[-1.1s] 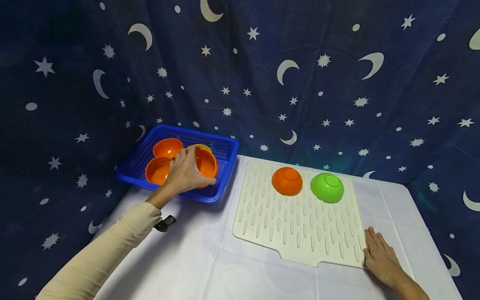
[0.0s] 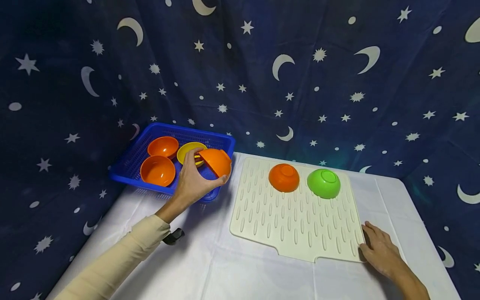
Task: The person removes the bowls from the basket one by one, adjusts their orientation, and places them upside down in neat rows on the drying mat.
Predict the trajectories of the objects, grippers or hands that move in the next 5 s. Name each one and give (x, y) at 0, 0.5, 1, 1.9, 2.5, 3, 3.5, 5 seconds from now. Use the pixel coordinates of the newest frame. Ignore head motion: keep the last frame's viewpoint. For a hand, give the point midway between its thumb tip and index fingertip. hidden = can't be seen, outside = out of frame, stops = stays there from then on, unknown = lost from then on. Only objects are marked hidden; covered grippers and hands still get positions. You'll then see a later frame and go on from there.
orange plastic bowl: (215, 163) (221, 167) (240, 177) (253, 179) (254, 171) (255, 172) stops
left hand: (214, 162) (221, 168) (238, 181) (253, 180) (249, 174) (248, 174) (250, 175) (253, 177)
right hand: (366, 234) (349, 217) (296, 210) (269, 198) (267, 185) (266, 184) (265, 187) (263, 190)

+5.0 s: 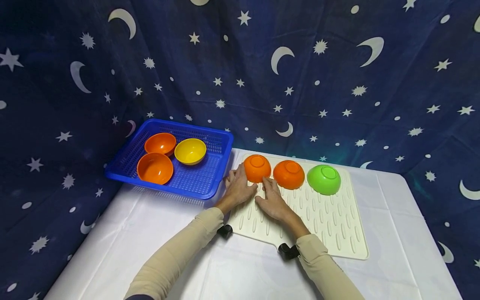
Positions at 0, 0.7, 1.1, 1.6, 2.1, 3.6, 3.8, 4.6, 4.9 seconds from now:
left hand: (251, 174) (255, 186) (251, 198) (233, 195) (215, 189) (161, 165) (159, 168) (160, 168) (161, 162)
right hand: (262, 187) (275, 208) (302, 222) (349, 220) (362, 222) stops

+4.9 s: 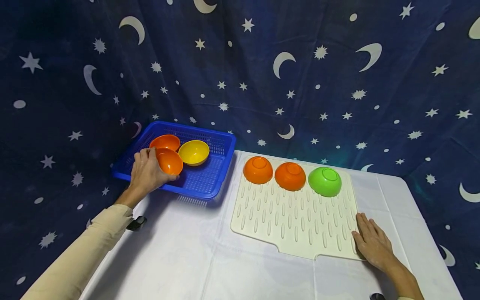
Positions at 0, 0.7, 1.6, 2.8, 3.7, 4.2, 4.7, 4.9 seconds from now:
orange plastic bowl: (167, 163) (174, 157) (200, 168) (233, 191) (251, 204) (256, 193) stops
left hand: (166, 162) (175, 159) (199, 169) (232, 193) (251, 207) (254, 207) (252, 212) (250, 215)

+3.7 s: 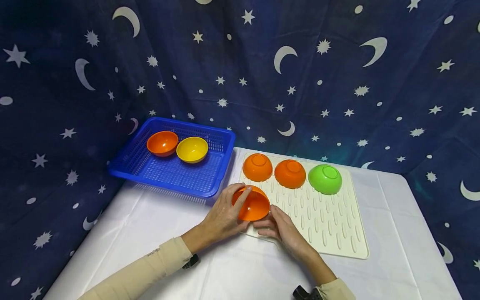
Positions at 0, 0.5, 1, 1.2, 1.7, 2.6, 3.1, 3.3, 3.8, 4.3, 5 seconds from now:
orange plastic bowl: (251, 203) (256, 192) (259, 191) (259, 192) (258, 200) stops
left hand: (251, 206) (253, 207) (251, 211) (250, 214) (246, 221) (247, 221) (240, 221) (235, 221) (235, 218) (233, 217) (220, 198)
right hand: (267, 209) (274, 197) (276, 194) (275, 194) (271, 202) (266, 203) (280, 206) (290, 212) (320, 214) (352, 216) (367, 223)

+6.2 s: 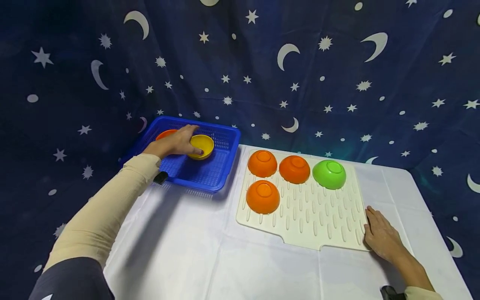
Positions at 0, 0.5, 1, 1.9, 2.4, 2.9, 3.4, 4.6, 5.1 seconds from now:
yellow plastic bowl: (199, 147) (200, 147) (201, 148) (214, 146) (218, 149) (221, 152) (225, 159) (262, 192) (282, 215)
left hand: (202, 139) (202, 146) (202, 146) (215, 147) (218, 149) (220, 153) (225, 160) (263, 191) (284, 217)
right hand: (370, 218) (371, 219) (371, 219) (370, 219) (370, 219) (370, 218) (372, 218) (338, 221) (300, 227)

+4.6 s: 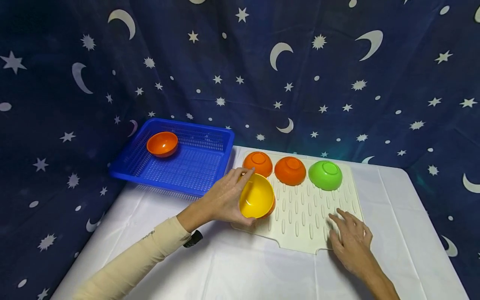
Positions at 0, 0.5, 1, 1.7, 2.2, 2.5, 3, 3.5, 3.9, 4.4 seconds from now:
yellow plastic bowl: (256, 197) (276, 220) (286, 225) (298, 216) (303, 207) (302, 204) (300, 205) (297, 205) stops
left hand: (256, 196) (278, 222) (286, 225) (298, 225) (299, 229) (299, 231) (300, 243) (299, 246) (299, 246) (294, 246)
right hand: (333, 224) (295, 231) (299, 227) (316, 220) (324, 210) (317, 207) (309, 207) (305, 207) (307, 206) (310, 211)

